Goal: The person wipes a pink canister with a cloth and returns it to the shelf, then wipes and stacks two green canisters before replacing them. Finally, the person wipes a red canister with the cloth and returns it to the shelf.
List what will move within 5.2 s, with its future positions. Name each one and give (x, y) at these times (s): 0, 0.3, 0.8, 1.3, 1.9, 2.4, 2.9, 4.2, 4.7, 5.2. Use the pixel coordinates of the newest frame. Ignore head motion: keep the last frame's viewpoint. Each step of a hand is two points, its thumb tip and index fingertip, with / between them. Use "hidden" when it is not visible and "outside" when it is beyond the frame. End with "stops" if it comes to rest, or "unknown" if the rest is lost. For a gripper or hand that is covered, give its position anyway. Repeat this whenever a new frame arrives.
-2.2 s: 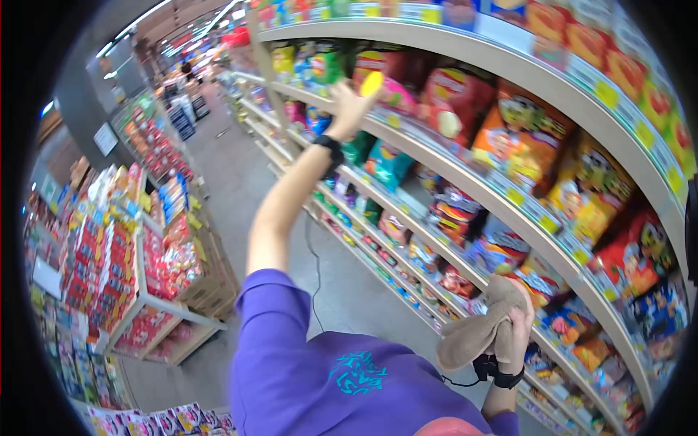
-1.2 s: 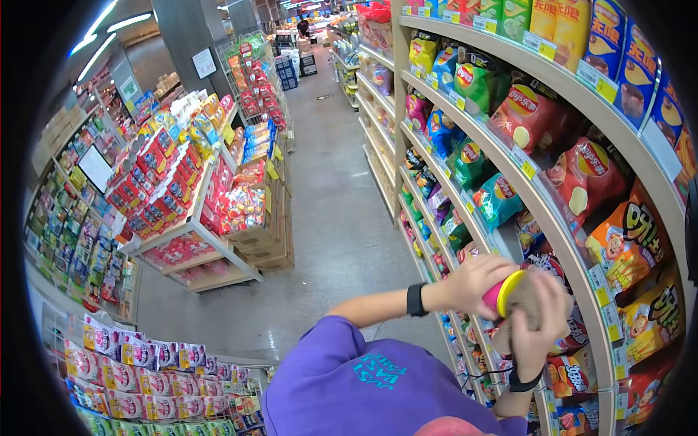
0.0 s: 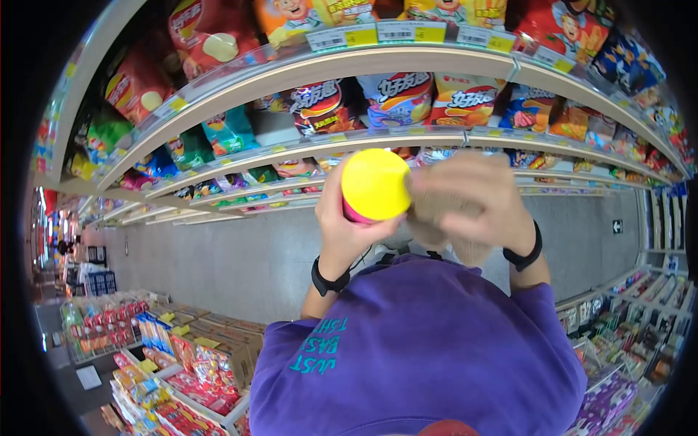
pink canister with yellow lid: (374, 189) (408, 214) (416, 200) (513, 200) (593, 214) (604, 188) (629, 172) hidden hidden hidden
brown cloth: (445, 218) (446, 219) (471, 224) (546, 266) (623, 234) (622, 235) (613, 231) hidden hidden hidden
left hand: (396, 205)/(357, 157) (393, 191)/(406, 164) (376, 149)/(443, 162) (493, 157)/(529, 176) (598, 186)/(596, 189) (604, 161)/(610, 174) (636, 164)/(626, 139) unknown
right hand: (435, 221)/(415, 187) (435, 238)/(430, 199) (432, 281)/(426, 250) (525, 275)/(533, 248) (610, 242)/(627, 224) (612, 236)/(627, 225) (610, 223)/(625, 207) unknown

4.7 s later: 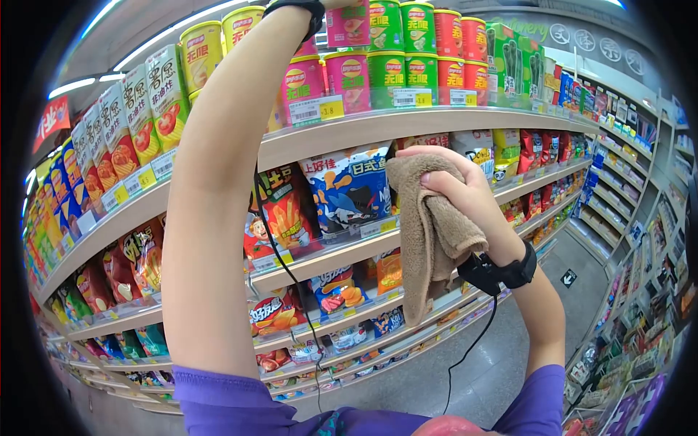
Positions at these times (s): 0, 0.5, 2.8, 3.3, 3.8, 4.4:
brown cloth: (431, 227) (448, 240) hidden hidden (522, 199) (535, 219)
green canister with yellow lid: (384, 25) (384, 25) (384, 25) (430, 52) (491, 101) (520, 144)
right hand: (420, 177)/(402, 157) (439, 195)/(421, 172) unknown

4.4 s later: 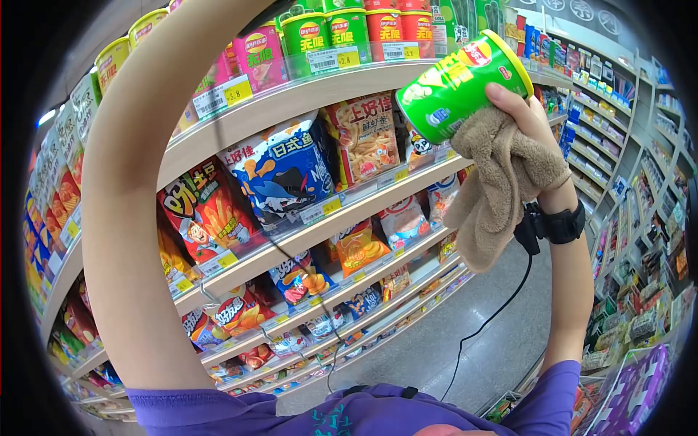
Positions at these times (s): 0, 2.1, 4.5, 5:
brown cloth: (496, 183) (520, 229) hidden (505, 316)
green canister with yellow lid: (464, 87) (464, 183) hidden (453, 279)
green canister with yellow lid: (344, 4) (482, 60) hidden (466, 202)
left hand: outside (566, 56)/(523, 43) unknown
right hand: (487, 86)/(473, 80) (469, 187)/(462, 153) unknown

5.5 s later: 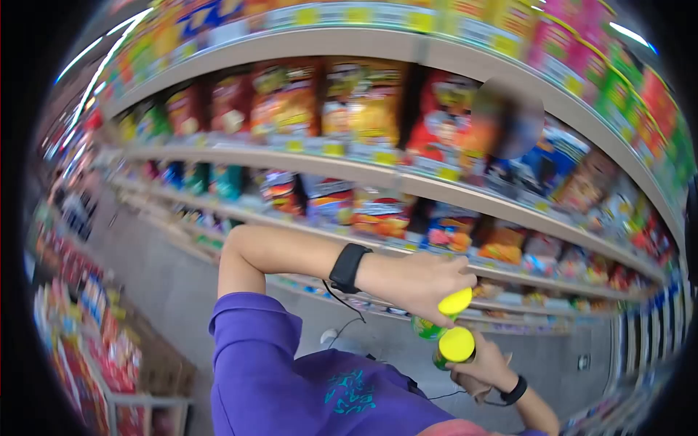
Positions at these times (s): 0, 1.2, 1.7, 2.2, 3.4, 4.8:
brown cloth: (476, 381) (225, 301) (190, 273) (151, 250) (165, 263) (339, 365)
green canister with yellow lid: (454, 349) (219, 268) (173, 274) (161, 274) (167, 277) (340, 313)
green canister with yellow lid: (442, 311) (192, 121) stops
left hand: (440, 325)/(469, 285) (189, 228)/(198, 199) (181, 281)/(168, 265) (171, 271)/(154, 269) (177, 281)/(160, 265) (328, 275)/(365, 296)
right hand: (448, 368)/(464, 329) (214, 284)/(228, 253) (178, 282)/(170, 265) (149, 253)/(141, 242) (162, 262)/(155, 253) (332, 371)/(322, 347)

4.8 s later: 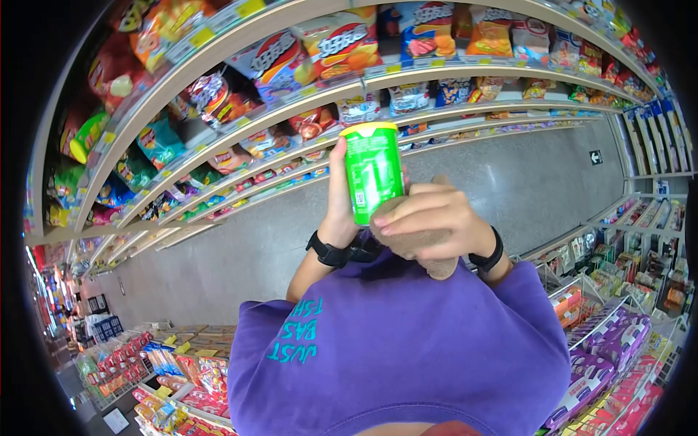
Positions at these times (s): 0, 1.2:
brown cloth: (420, 234) (543, 181)
green canister with yellow lid: (373, 172) (554, 107)
left hand: (332, 135)/(390, 136) (552, 105)/(525, 65)
right hand: (413, 247)/(388, 226) (541, 159)/(542, 141)

